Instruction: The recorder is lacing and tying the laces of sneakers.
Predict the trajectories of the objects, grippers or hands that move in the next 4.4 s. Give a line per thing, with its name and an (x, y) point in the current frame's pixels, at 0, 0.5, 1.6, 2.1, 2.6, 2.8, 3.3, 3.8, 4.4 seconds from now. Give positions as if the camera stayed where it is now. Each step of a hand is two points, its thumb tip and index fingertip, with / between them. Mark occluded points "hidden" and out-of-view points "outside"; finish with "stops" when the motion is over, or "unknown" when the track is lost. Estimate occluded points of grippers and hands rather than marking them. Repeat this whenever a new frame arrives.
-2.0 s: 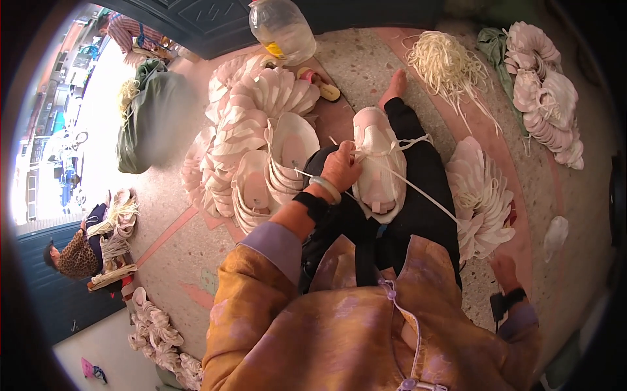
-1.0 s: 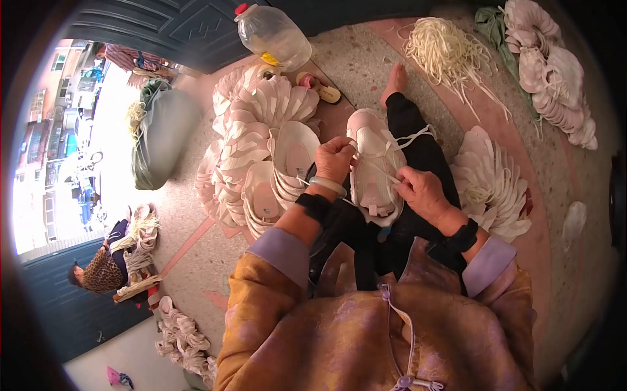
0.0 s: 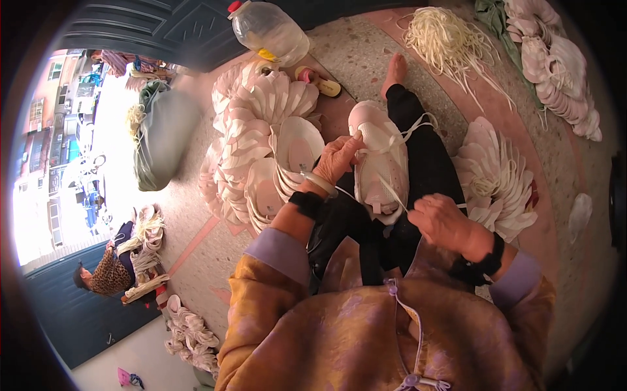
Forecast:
flat white shoelace: (384, 181) (383, 181) (403, 142) (408, 134) (375, 160) (350, 171) (350, 177) (359, 171) (358, 171)
left hand: (359, 134)/(365, 150) (367, 146)/(357, 140) (382, 158)/(361, 115) (386, 159)/(382, 156) (304, 204)/(299, 210) (237, 246)/(235, 250) (222, 274)/(225, 280) (242, 216)/(246, 217) (217, 210)/(225, 204)
right hand: (422, 225)/(423, 224) (403, 186)/(409, 175) (403, 167)/(399, 154) (399, 158)/(395, 154) (394, 169)/(401, 166) (394, 167)/(401, 166) (394, 161)/(401, 161) (389, 148)/(393, 149) (389, 142)/(392, 143)

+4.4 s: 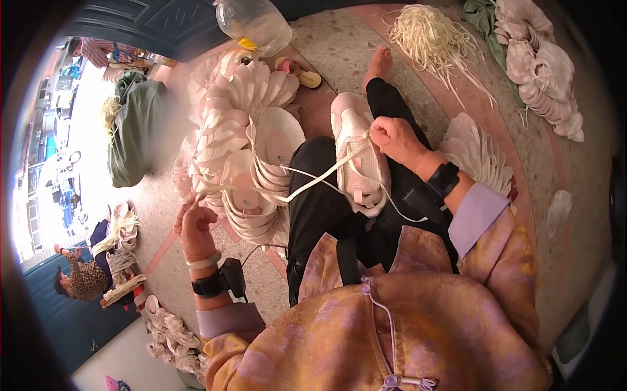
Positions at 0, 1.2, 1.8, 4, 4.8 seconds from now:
flat white shoelace: (341, 162) (335, 165) (342, 161) (319, 249) (343, 174)
left hand: (192, 206)/(201, 200) (147, 284)/(154, 292) (143, 275)/(152, 281) (173, 305)/(158, 290) (162, 235)/(160, 235)
right hand: (371, 133)/(375, 134) (363, 126)/(365, 134) (399, 206)/(400, 198) (382, 197)/(390, 199) (537, 146)/(524, 140)

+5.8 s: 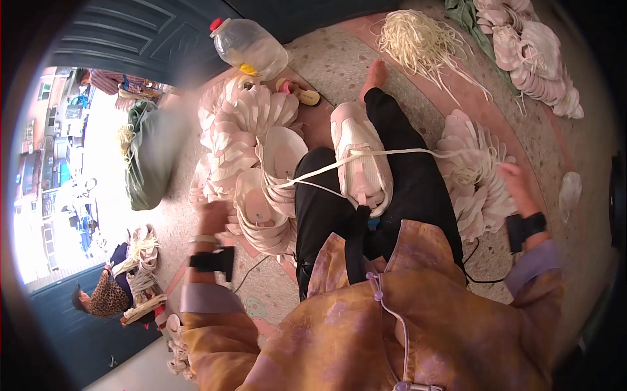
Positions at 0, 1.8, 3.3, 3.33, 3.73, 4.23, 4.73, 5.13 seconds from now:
white and pink sneaker upper: (361, 158) (361, 157) (358, 156) (359, 157) (358, 155) (353, 144) (354, 142) (360, 158)
flat white shoelace: (361, 153) (360, 152) (356, 147) (356, 147) (352, 145) (346, 150) (347, 147) (360, 156)
left hand: (225, 218)/(223, 219) (336, 159)/(339, 159) (346, 154)/(342, 153) (348, 153)/(344, 152) (355, 169)/(345, 150) (342, 169)/(341, 162) (344, 166)/(345, 157) (343, 163)/(344, 154)
right hand: (500, 167)/(499, 166) (376, 150)/(377, 149) (364, 164)/(360, 150) (364, 164)/(360, 150) (366, 160)/(360, 151) (351, 164)/(354, 160) (348, 158)/(350, 158) (462, 182)/(467, 185)

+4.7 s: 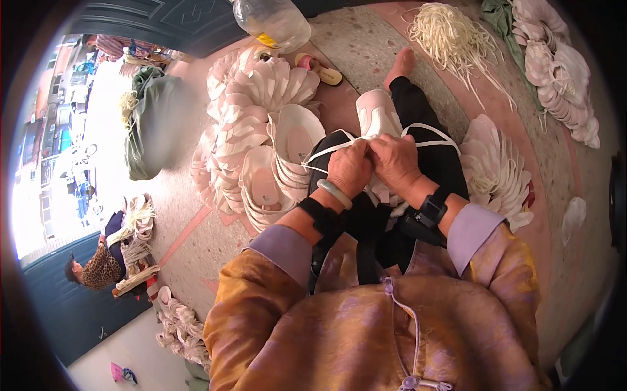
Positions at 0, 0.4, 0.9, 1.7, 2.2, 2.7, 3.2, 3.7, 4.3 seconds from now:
white and pink sneaker upper: (379, 135) (384, 154) (389, 153) (384, 152) (388, 154) (390, 146) (388, 143) (393, 143) (394, 155)
flat white shoelace: (370, 139) (382, 149) (387, 150) (386, 155) (391, 161) (406, 136) (408, 139) (408, 137) (368, 160)
left hand: (364, 159)/(366, 149) (363, 156)/(365, 145) (362, 149)/(356, 135) (368, 159)/(362, 155) (374, 165)/(373, 151) (380, 155)/(384, 149) (386, 157)/(385, 151) (387, 154)/(388, 149) (219, 251)/(215, 247)
right hand: (370, 151)/(373, 151) (481, 190)/(486, 194) (487, 212)/(492, 209) (419, 178)/(422, 178) (463, 213)/(467, 215) (394, 172)/(404, 142) (397, 165)/(402, 152) (400, 166)/(407, 143) (402, 167)/(413, 140)

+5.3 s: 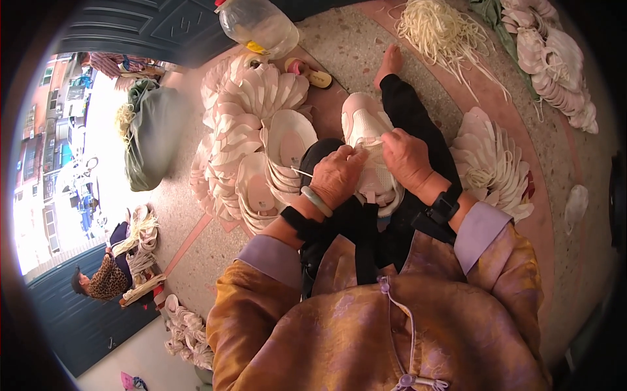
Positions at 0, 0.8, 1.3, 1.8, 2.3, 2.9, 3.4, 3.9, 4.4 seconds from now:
flat white shoelace: (369, 144) (372, 153) (372, 156) (370, 156) (370, 156) (399, 172) (388, 154) (370, 158) (372, 157)
left hand: (357, 168)/(364, 153) (357, 163)/(350, 163) (335, 181)/(330, 180) (301, 172)/(305, 167) (248, 215)/(251, 214) (371, 303)/(374, 298) (310, 229)/(309, 228) (208, 218)/(208, 218) (216, 206)/(221, 209)
right hand: (387, 144)/(389, 142) (380, 156)/(392, 151) (384, 156)/(389, 145) (412, 168)/(417, 170) (477, 182)/(479, 183) (388, 239)/(386, 236) (439, 139)/(428, 137) (537, 200)/(533, 195) (530, 183)/(525, 186)

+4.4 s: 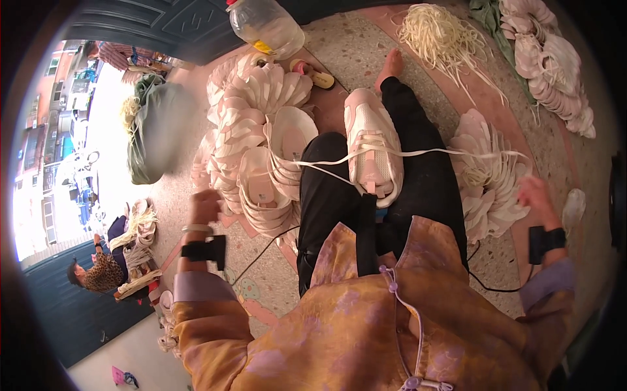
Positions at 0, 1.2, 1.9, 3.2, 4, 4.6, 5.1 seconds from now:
white and pink sneaker upper: (373, 149) (376, 143) (375, 144) (375, 145) (375, 143) (372, 134) (369, 133)
flat white shoelace: (373, 149) (375, 142) (374, 141) (375, 137) (374, 141) (372, 134) (374, 134)
left hand: (220, 191)/(224, 196) (346, 146)/(347, 151) (347, 146)/(348, 156) (367, 158)/(355, 146) (353, 158)/(347, 157) (353, 158)/(347, 158) (352, 154)/(352, 150)
right hand: (528, 181)/(523, 185) (400, 138)/(396, 143) (396, 152)/(398, 152) (394, 149)/(403, 144) (399, 155)/(401, 146) (363, 154)/(365, 153) (359, 151)/(361, 152)

